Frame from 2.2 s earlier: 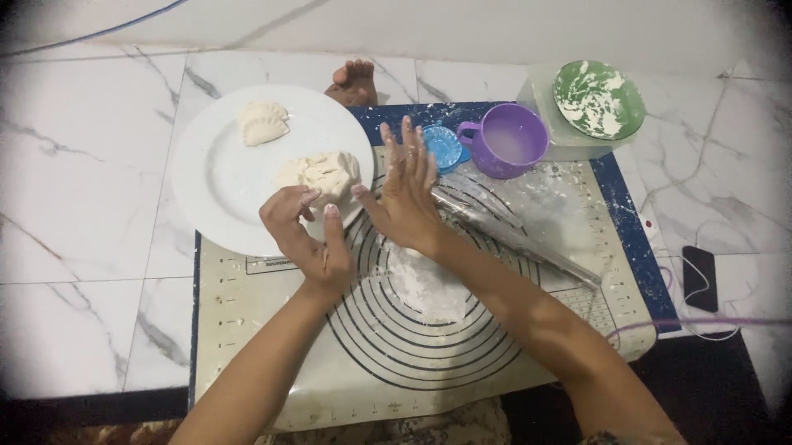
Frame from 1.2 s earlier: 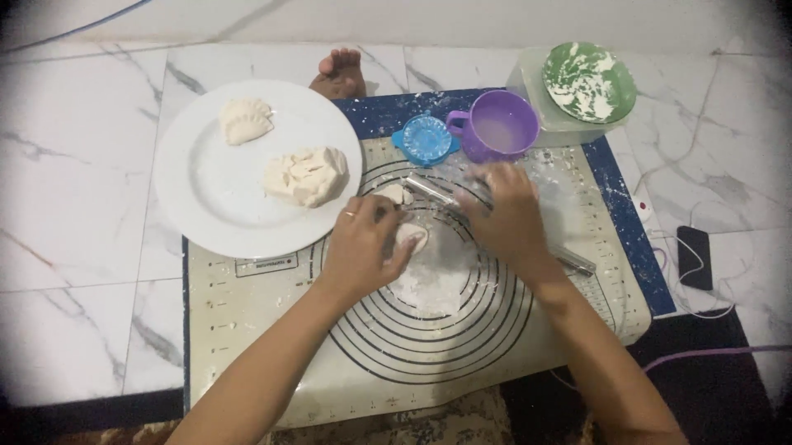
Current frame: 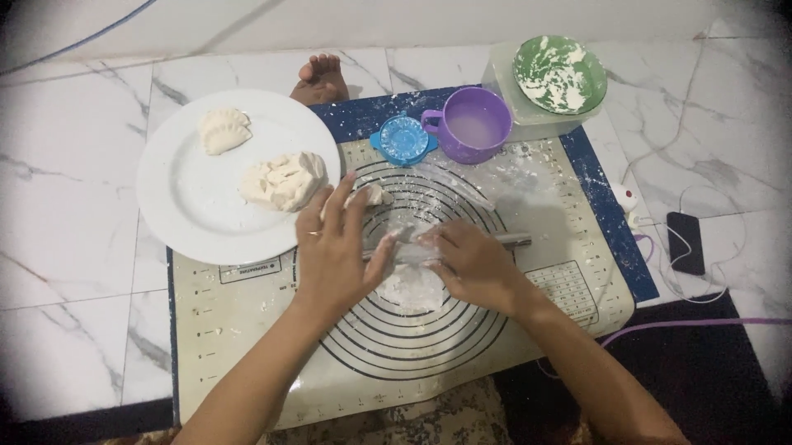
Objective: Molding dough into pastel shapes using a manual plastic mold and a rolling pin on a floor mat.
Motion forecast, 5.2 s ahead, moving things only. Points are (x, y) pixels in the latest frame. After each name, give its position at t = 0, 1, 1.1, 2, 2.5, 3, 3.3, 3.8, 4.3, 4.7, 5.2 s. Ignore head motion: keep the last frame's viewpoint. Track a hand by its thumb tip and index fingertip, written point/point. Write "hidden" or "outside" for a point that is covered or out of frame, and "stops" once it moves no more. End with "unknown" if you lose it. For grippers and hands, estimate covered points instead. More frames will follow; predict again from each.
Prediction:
steel rolling pin: (427, 248) (407, 225) (411, 229) (410, 254) (410, 246) (406, 230) (412, 253) (403, 225) (410, 244) (410, 239) (403, 231)
left hand: (394, 237)/(371, 192) (400, 217)/(364, 159) (397, 219)/(362, 164) (403, 257)/(357, 195) (397, 245)/(354, 189) (395, 223)/(354, 165) (399, 255)/(355, 194) (394, 222)/(362, 164) (401, 247)/(359, 186) (395, 235)/(351, 179) (396, 221)/(351, 163)
right hand: (428, 259)/(427, 243) (401, 208)/(413, 157) (407, 217)/(418, 165) (411, 253)/(422, 204) (409, 237)/(418, 187) (397, 212)/(409, 160) (409, 248)/(426, 206) (397, 202)/(411, 154) (405, 228)/(419, 180) (403, 223)/(417, 176) (394, 199)/(406, 156)

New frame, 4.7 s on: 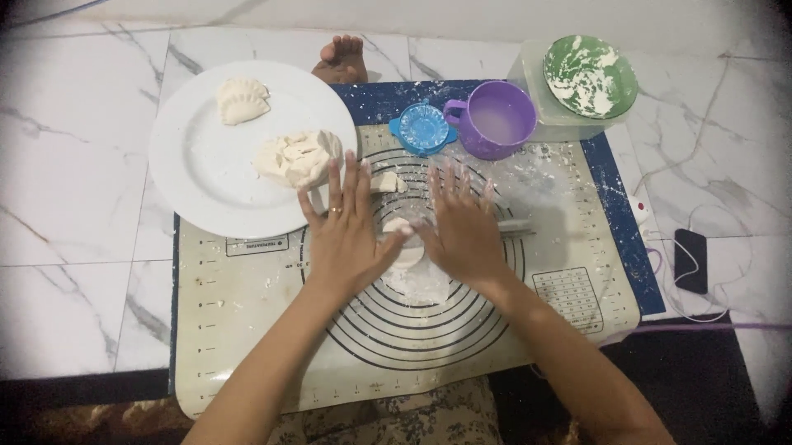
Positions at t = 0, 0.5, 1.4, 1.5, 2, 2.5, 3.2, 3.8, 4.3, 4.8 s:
steel rolling pin: (424, 232) (418, 223) (419, 226) (417, 223) (421, 232) (419, 227) (422, 229) (421, 228) (427, 249) (508, 217)
left hand: (407, 227)/(365, 166) (408, 213)/(365, 151) (415, 229)/(363, 166) (409, 218)/(364, 157) (410, 224)/(362, 167) (409, 221)/(363, 159) (416, 226)/(370, 163) (412, 225)/(365, 167) (414, 234)/(393, 173) (409, 219)/(373, 155)
right hand: (415, 216)/(432, 168) (408, 190)/(422, 147) (409, 199)/(424, 151) (408, 190)/(426, 145) (412, 207)/(429, 161) (410, 200)/(426, 160) (410, 204)/(425, 157) (407, 205)/(420, 159) (434, 264)/(433, 229) (503, 222)/(515, 208)

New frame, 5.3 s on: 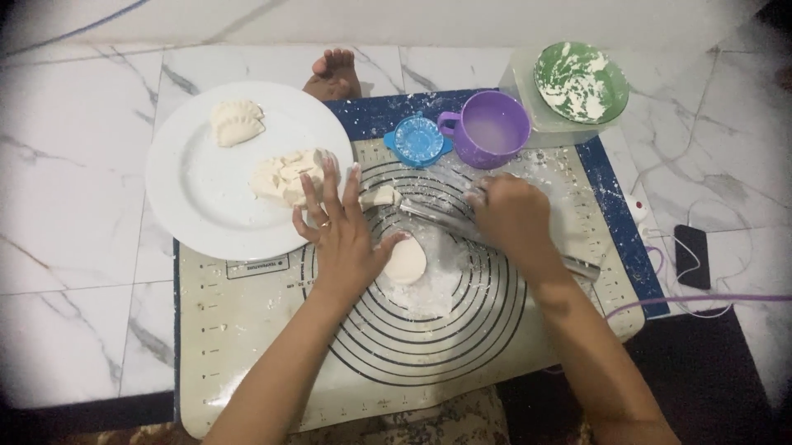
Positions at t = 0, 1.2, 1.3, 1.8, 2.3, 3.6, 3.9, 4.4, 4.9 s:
steel rolling pin: (497, 237) (497, 237) (497, 237) (497, 237) (497, 237) (468, 240) (431, 251) (420, 233) (429, 257)
round piece of dough: (405, 258) (407, 255) (408, 256) (407, 256) (397, 273) stops
left hand: (401, 236)/(357, 169) (400, 237)/(391, 218) (402, 237)/(396, 218) (409, 257)/(405, 224) (401, 257)/(400, 238) (386, 227)/(371, 207) (398, 233)/(377, 202) (382, 196)/(345, 152) (405, 239)/(363, 195)
right hand: (471, 193)/(489, 191) (470, 251)/(473, 258) (465, 249)/(469, 253) (463, 248)/(466, 262) (445, 274)/(452, 280) (470, 247)/(466, 228) (427, 269)/(426, 257) (424, 201)/(427, 156) (425, 240)/(434, 210)

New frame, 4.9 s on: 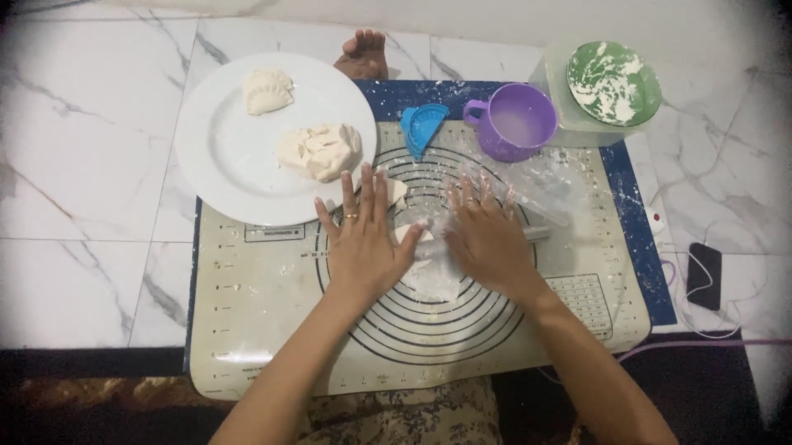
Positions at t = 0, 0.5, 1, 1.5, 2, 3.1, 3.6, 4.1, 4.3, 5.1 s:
steel rolling pin: (442, 244) (439, 227) (437, 220) (443, 240) (438, 227) (432, 220) (429, 217) (441, 247) (438, 242) (433, 226)
left hand: (420, 222)/(381, 176) (419, 212)/(380, 160) (418, 201)/(379, 152) (420, 231)/(377, 176) (412, 205)/(367, 153) (410, 201)/(368, 151) (414, 198)/(372, 144) (423, 252)/(372, 194) (424, 238)/(372, 181) (416, 208)/(363, 155)
right hand: (440, 225)/(450, 198) (443, 207)/(440, 164) (432, 193)/(438, 148) (438, 221)/(447, 180) (425, 203)/(438, 157) (422, 190)/(433, 147) (420, 185)/(434, 139) (438, 235)/(443, 192) (438, 222)/(442, 180) (425, 201)/(442, 154)

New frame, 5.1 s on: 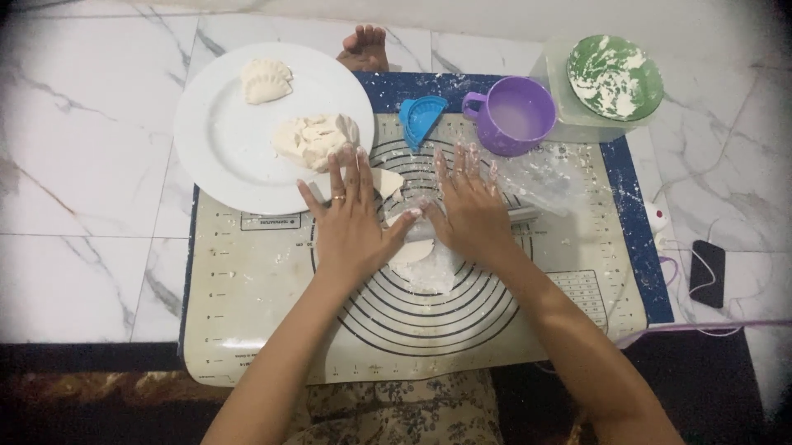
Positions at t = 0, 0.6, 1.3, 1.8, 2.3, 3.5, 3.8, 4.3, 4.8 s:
steel rolling pin: (431, 226) (435, 239) (428, 217) (438, 247) (428, 218) (429, 228) (428, 217) (424, 227) (428, 234)
left hand: (414, 208)/(362, 155) (410, 233)/(366, 176) (412, 197)/(366, 140) (420, 249)/(366, 193) (409, 201)/(366, 151) (415, 217)/(373, 165) (409, 200)/(369, 148) (406, 214)/(367, 161) (412, 225)/(360, 167)
right hand: (423, 201)/(440, 155) (426, 223)/(437, 180) (416, 181)/(426, 142) (432, 244)/(442, 197) (414, 186)/(426, 138) (417, 198)/(431, 150) (411, 185)/(422, 137) (415, 204)/(426, 156) (418, 213)/(429, 172)

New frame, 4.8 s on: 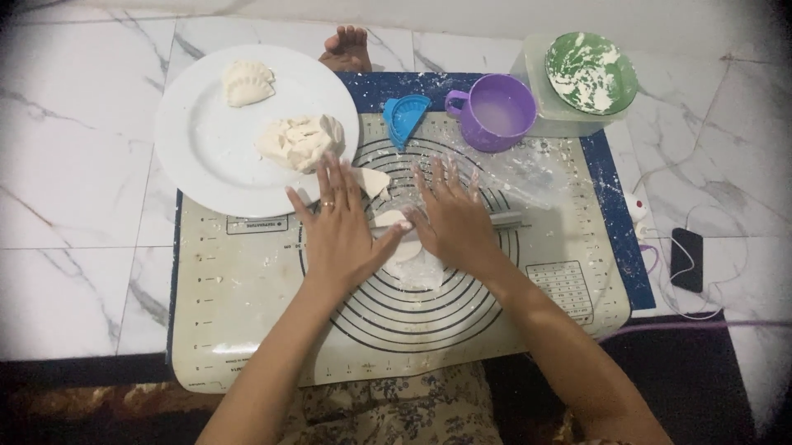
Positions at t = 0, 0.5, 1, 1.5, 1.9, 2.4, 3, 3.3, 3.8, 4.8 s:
steel rolling pin: (418, 229) (422, 246) (423, 238) (424, 252) (418, 227) (418, 231) (431, 260) (486, 219) (481, 208) (483, 209)
left hand: (402, 220)/(348, 164) (412, 258)/(356, 194) (412, 242)/(356, 186) (418, 268)/(363, 205) (405, 218)/(360, 162) (406, 220)/(357, 164) (395, 217)/(375, 176) (363, 198)/(338, 161) (406, 231)/(365, 156) (399, 208)/(372, 152)
right hand: (408, 208)/(417, 167) (421, 245)/(431, 206) (415, 226)/(426, 184) (424, 248)/(432, 204) (410, 198)/(416, 157) (408, 202)/(420, 167) (436, 271)/(435, 240) (487, 235)/(492, 206) (472, 218)/(484, 195) (465, 231)/(468, 225)

